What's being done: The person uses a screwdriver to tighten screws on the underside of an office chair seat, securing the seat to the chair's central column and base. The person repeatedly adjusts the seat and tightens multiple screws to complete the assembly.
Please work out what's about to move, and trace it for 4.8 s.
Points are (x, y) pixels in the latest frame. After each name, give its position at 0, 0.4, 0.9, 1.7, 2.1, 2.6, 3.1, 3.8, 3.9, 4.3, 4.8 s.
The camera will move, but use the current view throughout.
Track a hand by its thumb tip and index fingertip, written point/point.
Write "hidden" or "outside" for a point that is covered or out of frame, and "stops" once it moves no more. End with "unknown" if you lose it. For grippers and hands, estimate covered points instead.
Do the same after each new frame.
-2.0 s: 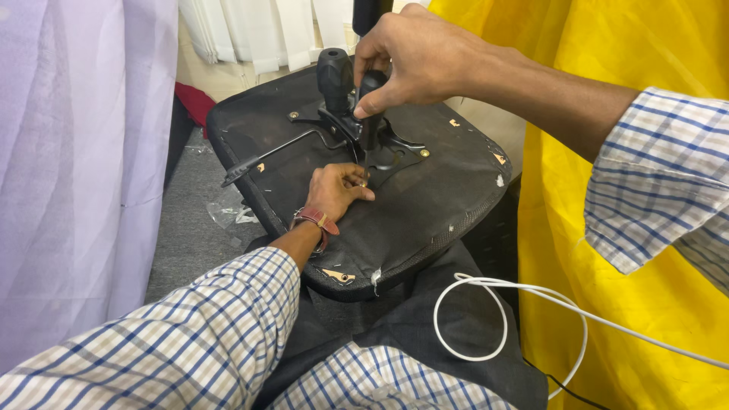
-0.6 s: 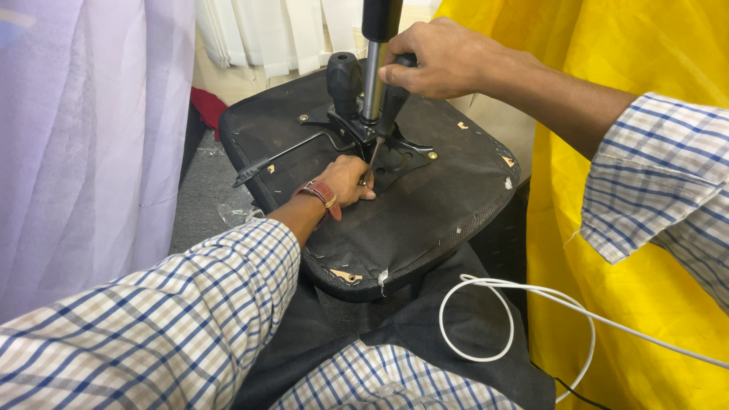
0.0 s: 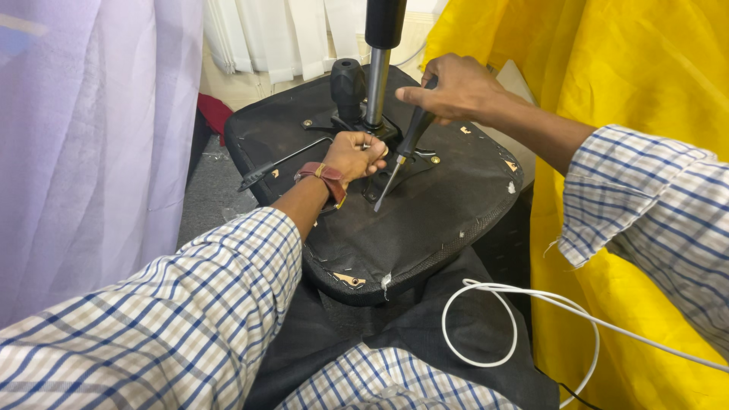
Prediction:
black-handled screwdriver: (407, 146) (397, 168) (402, 168) (409, 165) (415, 164) (438, 159) (519, 165) outside outside outside outside
small brass screw with washer: (382, 148) (395, 116) (411, 123) (421, 118) (433, 118) (458, 119) (553, 129) outside outside outside hidden
left hand: (384, 143)/(384, 149) (392, 114)/(393, 118) (403, 115)/(405, 116) (425, 123)/(416, 122) (435, 114)/(427, 123) (457, 108)/(451, 120) (551, 129)/(551, 129) outside outside outside outside
right hand: (406, 95)/(433, 88) (401, 107)/(405, 116) (418, 117)/(420, 124) (431, 116)/(428, 121) (433, 115)/(432, 121) (463, 110)/(458, 119) (564, 126)/(560, 133) outside outside outside outside

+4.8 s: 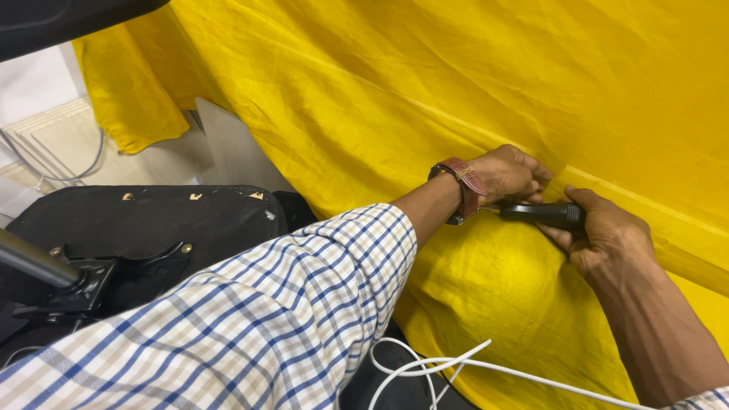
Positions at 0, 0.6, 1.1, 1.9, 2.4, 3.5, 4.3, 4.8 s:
black-handled screwdriver: (518, 212) (456, 181) (336, 181) (173, 241) (167, 236) (146, 235) (128, 251) (117, 258)
black office chair seat with column: (105, 302) (105, 302) (105, 302) (105, 302) (107, 327) (105, 335) (91, 349) (97, 345)
left hand: (534, 182)/(547, 176) (475, 165)/(482, 152) (340, 158)/(345, 150) (185, 251)/(179, 239) (219, 298)/(169, 274) (191, 360)/(163, 307) (164, 362)/(141, 328) (172, 354)/(98, 340)
right hand: (577, 188)/(573, 199) (501, 144)/(500, 151) (347, 135)/(353, 142) (149, 213)/(166, 208) (145, 205)/(168, 187) (117, 206)/(141, 187) (93, 230)/(113, 206) (82, 235)/(99, 208)

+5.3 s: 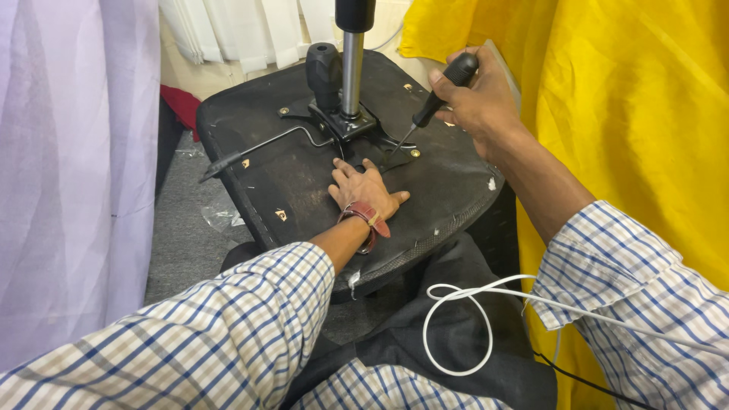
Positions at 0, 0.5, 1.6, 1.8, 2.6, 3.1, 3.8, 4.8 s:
black-handled screwdriver: (429, 109) (448, 105) (429, 110) (428, 109) (443, 93) (433, 96) (416, 99) (405, 111)
black office chair seat with column: (351, 162) (347, 153) (352, 149) (354, 145) (355, 128) (364, 131) (362, 133) (354, 124)
left hand: (406, 198)/(363, 160) (415, 171)/(401, 158) (332, 149)/(318, 173) (341, 144)/(328, 169) (379, 137)/(393, 169) (423, 146)/(425, 174) (342, 162)/(331, 145) (389, 197)/(344, 153)
right hand: (433, 75)/(453, 67) (456, 66)/(479, 55) (433, 76)/(452, 68) (435, 72)/(456, 63) (455, 55)/(478, 45) (445, 56)/(466, 45) (423, 63)/(444, 51) (411, 75)/(430, 65)

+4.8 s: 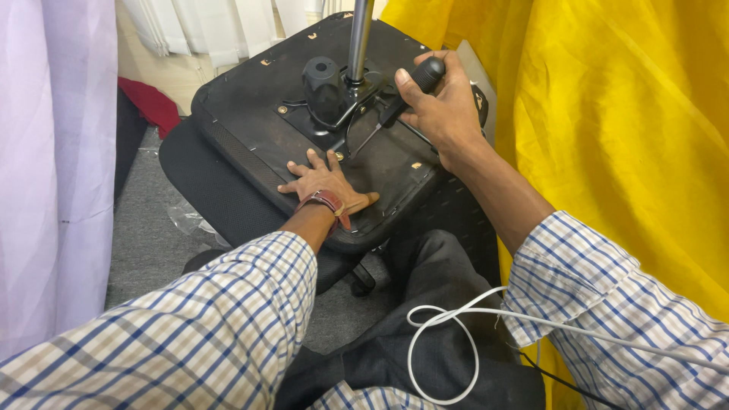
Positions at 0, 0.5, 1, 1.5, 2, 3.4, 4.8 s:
black-handled screwdriver: (393, 112) (391, 112) (392, 115) (396, 114) (408, 120) (400, 121) (388, 133)
black office chair seat with column: (339, 123) (315, 124) (307, 115) (316, 117) (322, 127) (324, 136) (324, 136)
left hand: (375, 197)/(329, 152) (337, 152)/(311, 143) (324, 108)/(296, 75) (345, 120)/(308, 86) (361, 132)/(315, 104) (373, 166)/(372, 155) (398, 185)/(380, 161)
right hand: (399, 76)/(417, 66) (399, 77)/(418, 67) (396, 80)/(416, 66) (397, 78)/(420, 65) (394, 83)/(443, 82) (382, 86)/(432, 87) (369, 118)/(408, 126)

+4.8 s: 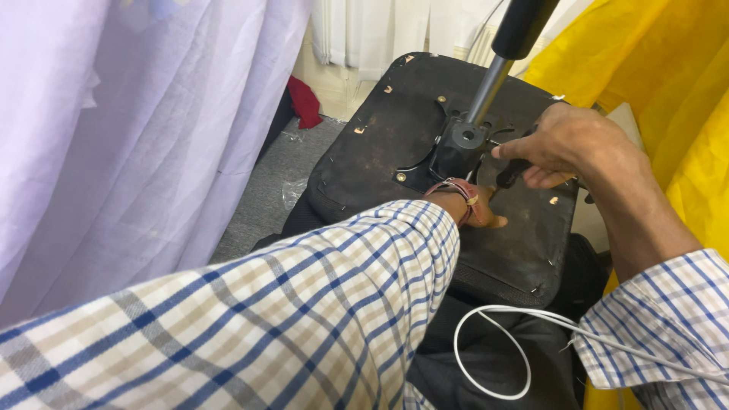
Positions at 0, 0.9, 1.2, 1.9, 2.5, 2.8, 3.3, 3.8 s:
black-handled screwdriver: (513, 172) (514, 169) (517, 171) (521, 175) (526, 176) (528, 173) (539, 173) (534, 171)
left hand: (502, 226)/(486, 196) (488, 240)/(484, 210) (487, 241)/(483, 213) (486, 242)/(483, 214) (488, 241)/(484, 214) (499, 215)/(491, 190) (506, 207)/(502, 190) (498, 209)/(497, 195)
right hand: (497, 153)/(536, 170) (509, 140)/(542, 158) (517, 149)/(534, 159) (529, 180)/(529, 166) (534, 172)/(546, 165) (538, 175)/(534, 158) (533, 150)/(586, 173) (545, 179)/(544, 156)

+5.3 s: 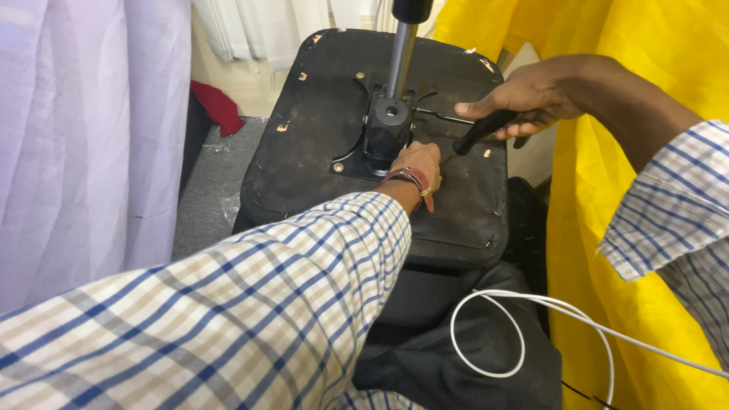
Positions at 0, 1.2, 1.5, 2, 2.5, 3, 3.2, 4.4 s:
black-handled screwdriver: (469, 140) (451, 140) (456, 147) (460, 141) (465, 138) (462, 139) (457, 139) (463, 143)
left hand: (435, 180)/(431, 165) (444, 162)/(446, 131) (454, 165)/(455, 134) (461, 160)/(457, 130) (465, 152)/(472, 135) (470, 156)/(469, 133) (467, 157)/(466, 143) (472, 165)/(466, 139)
right hand: (458, 114)/(493, 136) (471, 143)/(457, 131) (485, 148)/(451, 138) (465, 122)/(494, 122) (469, 133)/(481, 99) (477, 143)/(478, 124) (475, 148)/(460, 126) (469, 128)/(508, 123)

